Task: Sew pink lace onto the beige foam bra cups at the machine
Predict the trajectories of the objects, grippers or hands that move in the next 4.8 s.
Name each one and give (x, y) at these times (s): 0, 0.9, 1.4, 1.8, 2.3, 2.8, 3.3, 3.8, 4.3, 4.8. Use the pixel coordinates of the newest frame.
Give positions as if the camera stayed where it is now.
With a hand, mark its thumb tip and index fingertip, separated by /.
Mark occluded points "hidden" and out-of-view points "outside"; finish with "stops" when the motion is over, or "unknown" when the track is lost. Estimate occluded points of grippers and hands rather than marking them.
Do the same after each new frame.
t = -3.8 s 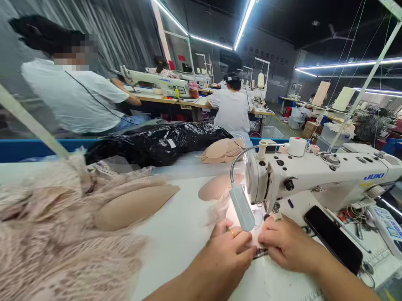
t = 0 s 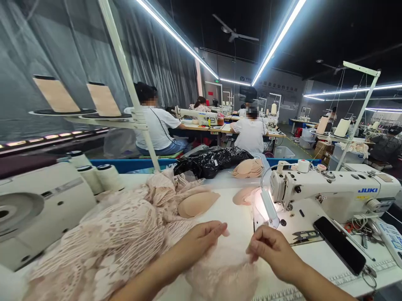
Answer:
pink lace and mesh bra piece: (225, 268) (238, 264) (239, 285) (239, 228) (247, 238) (240, 236) (242, 234) (243, 231) (253, 229) (255, 230)
left hand: (226, 222)/(224, 239) (232, 228)/(226, 232) (238, 282)/(246, 266) (227, 248)/(229, 256) (233, 222)/(236, 229) (253, 241)/(257, 253) (260, 237)/(263, 247) (263, 234)/(267, 240) (265, 225)/(269, 230) (264, 224)/(266, 231)
right hand: (249, 243)/(253, 251) (257, 218)/(255, 236) (254, 265)/(251, 270) (263, 242)/(255, 251) (272, 243)/(264, 251) (276, 238)/(268, 244) (279, 237)/(273, 244) (280, 235)/(273, 241) (281, 232)/(275, 236) (282, 234)/(277, 240)

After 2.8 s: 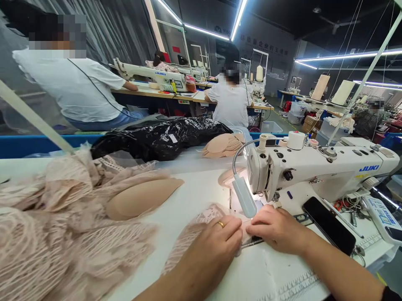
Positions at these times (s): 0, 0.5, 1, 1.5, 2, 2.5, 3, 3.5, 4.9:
pink lace and mesh bra piece: (210, 232) (213, 230) (215, 226) (230, 221) (232, 221) (227, 214) (206, 269) outside (251, 263)
left hand: (229, 237)/(234, 250) (237, 231)/(242, 241) (241, 228)/(247, 231) (244, 216)/(250, 221) (244, 214)/(247, 220) (229, 207)/(238, 215) (203, 286)/(219, 270) outside/(216, 256) (236, 278)/(238, 287)
right hand: (258, 229)/(249, 236) (261, 227)/(254, 235) (263, 225)/(255, 231) (265, 219)/(258, 224) (266, 222)/(260, 228) (262, 223)/(254, 228) (230, 286)/(229, 257) (261, 268)/(248, 229) (250, 228)/(254, 236)

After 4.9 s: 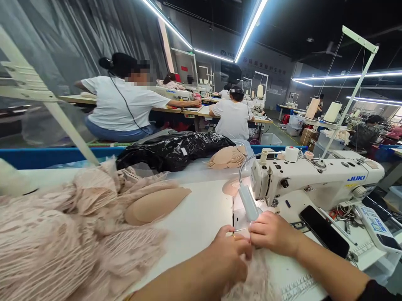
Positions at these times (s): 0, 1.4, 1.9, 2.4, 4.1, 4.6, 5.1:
pink lace and mesh bra piece: (252, 269) (259, 259) (254, 253) (251, 240) (252, 231) (251, 228) (252, 226)
left hand: (238, 284)/(241, 293) (237, 259)/(240, 265) unknown
right hand: (252, 235)/(255, 243) (268, 225)/(256, 232) (270, 232)/(271, 244) (275, 218)/(266, 223) (263, 226)/(257, 232) (263, 225)/(263, 229) (270, 216)/(263, 217)

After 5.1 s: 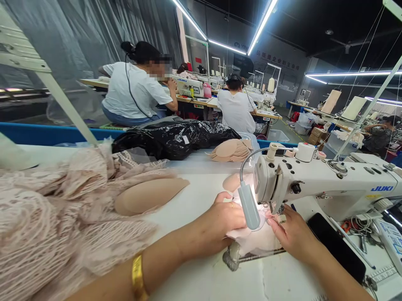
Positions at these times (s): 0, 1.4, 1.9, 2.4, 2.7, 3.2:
pink lace and mesh bra piece: (252, 230) (249, 224) (247, 221) (244, 216) (240, 200) (223, 202)
left hand: (227, 233)/(237, 238) (245, 249)/(238, 256) (244, 234)/(241, 246) (239, 210)/(243, 218) (251, 179)/(249, 180) (221, 228)/(220, 237)
right hand: (273, 220)/(265, 220) (267, 241)/(260, 247) (268, 234)/(261, 244) (268, 228)/(264, 234) (268, 227)/(265, 234) (267, 227)/(261, 232)

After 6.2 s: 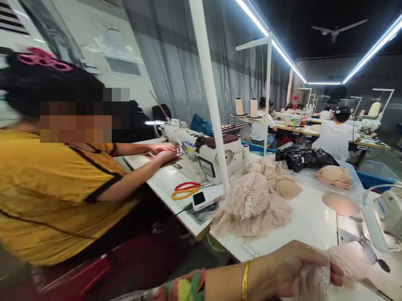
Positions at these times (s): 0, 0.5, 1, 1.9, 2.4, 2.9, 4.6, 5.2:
pink lace and mesh bra piece: (327, 274) (316, 272) (303, 239) (303, 239) (303, 239) (305, 238) (337, 265) (354, 289)
dark metal thread snips: outside (358, 271) (375, 272) hidden hidden (374, 286) outside outside
left hand: (326, 259)/(336, 274) (335, 283)/(324, 229) unknown

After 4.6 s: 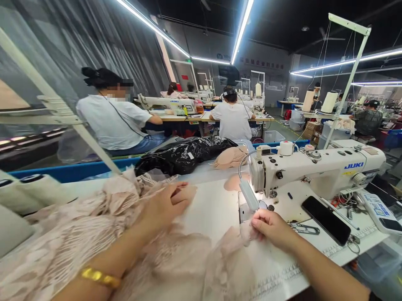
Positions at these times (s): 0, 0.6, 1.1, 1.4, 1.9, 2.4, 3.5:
pink lace and mesh bra piece: (231, 259) (243, 271) (216, 246) (224, 241) (223, 230) (225, 231) (224, 221)
left hand: (187, 198)/(188, 187) (238, 262)/(244, 245) (217, 224)/(217, 233) (222, 252)/(227, 258) (238, 232)/(240, 243) (241, 231)/(250, 236) (251, 216)/(256, 220)
right hand: (246, 221)/(254, 228) (243, 236)/(249, 233) (261, 226)/(249, 232) (251, 235)/(248, 241) (265, 226)/(258, 234) (266, 227)/(261, 236) (271, 218)/(264, 223)

